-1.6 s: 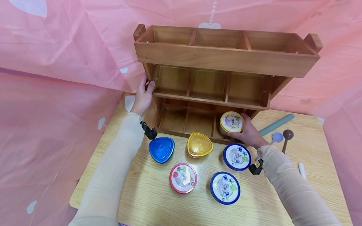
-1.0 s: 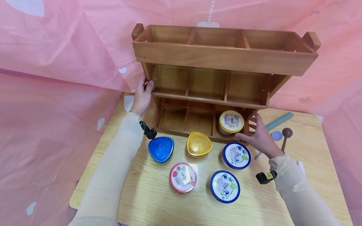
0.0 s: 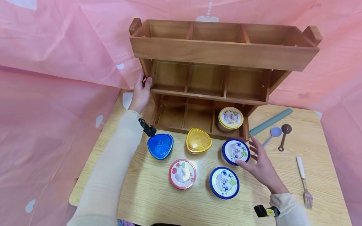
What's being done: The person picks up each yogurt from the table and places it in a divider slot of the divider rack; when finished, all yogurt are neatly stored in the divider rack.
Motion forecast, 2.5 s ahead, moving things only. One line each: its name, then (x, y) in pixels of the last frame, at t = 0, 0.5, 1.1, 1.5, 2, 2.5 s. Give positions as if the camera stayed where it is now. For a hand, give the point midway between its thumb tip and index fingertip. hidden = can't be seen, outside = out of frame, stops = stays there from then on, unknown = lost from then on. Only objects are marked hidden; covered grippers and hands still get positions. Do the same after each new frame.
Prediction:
round yogurt cup with blue-rimmed lid: (235, 152) (235, 152) (235, 152) (236, 153) (240, 146) (235, 130)
right hand: (251, 148) (248, 152) (246, 153) (245, 153) (250, 147) (244, 131)

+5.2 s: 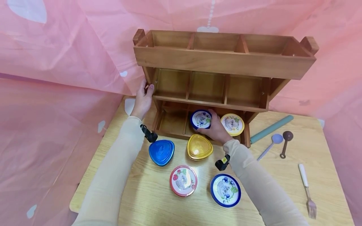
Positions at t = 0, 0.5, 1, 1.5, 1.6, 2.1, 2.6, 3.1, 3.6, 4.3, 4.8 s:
yogurt cup with triangular yellow lid: (200, 147) (200, 147) (200, 147) (200, 147) (200, 147) (199, 147) (199, 147) (198, 147) (198, 145) (191, 130) (176, 119)
right hand: (210, 119) (214, 120) (214, 135) (210, 144) (210, 144) (206, 146) (206, 146) (205, 147) (205, 145) (197, 131) (184, 119)

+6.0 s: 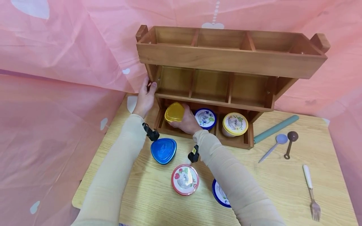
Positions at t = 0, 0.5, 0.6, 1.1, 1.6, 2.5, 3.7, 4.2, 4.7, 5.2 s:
round yogurt cup with blue-rimmed lid: (221, 194) (221, 194) (221, 194) (221, 194) (221, 194) (221, 194) (226, 189) (226, 188) (233, 173) (250, 149)
right hand: (181, 114) (180, 114) (180, 114) (181, 114) (187, 118) (218, 151) (230, 185) (232, 187) (241, 172) (261, 149)

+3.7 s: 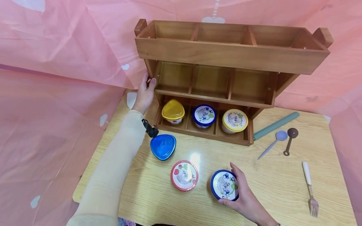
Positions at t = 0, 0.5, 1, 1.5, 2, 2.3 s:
round yogurt cup with blue-rimmed lid: (225, 186) (225, 185) (232, 170) (251, 145) (261, 116) (260, 104)
right hand: (230, 182) (231, 183) (240, 169) (261, 146) (270, 118) (268, 104)

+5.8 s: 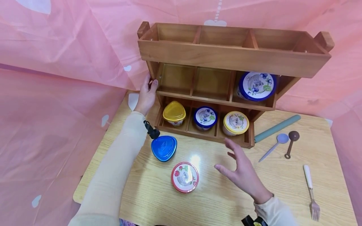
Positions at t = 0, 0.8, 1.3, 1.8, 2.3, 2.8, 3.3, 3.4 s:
round yogurt cup with red-rimmed lid: (185, 177) (185, 177) (185, 177) (192, 168) (201, 160) (213, 142) (219, 110) (218, 101)
right hand: (226, 151) (196, 178) (192, 177) (199, 168) (208, 160) (222, 144) (227, 111) (227, 103)

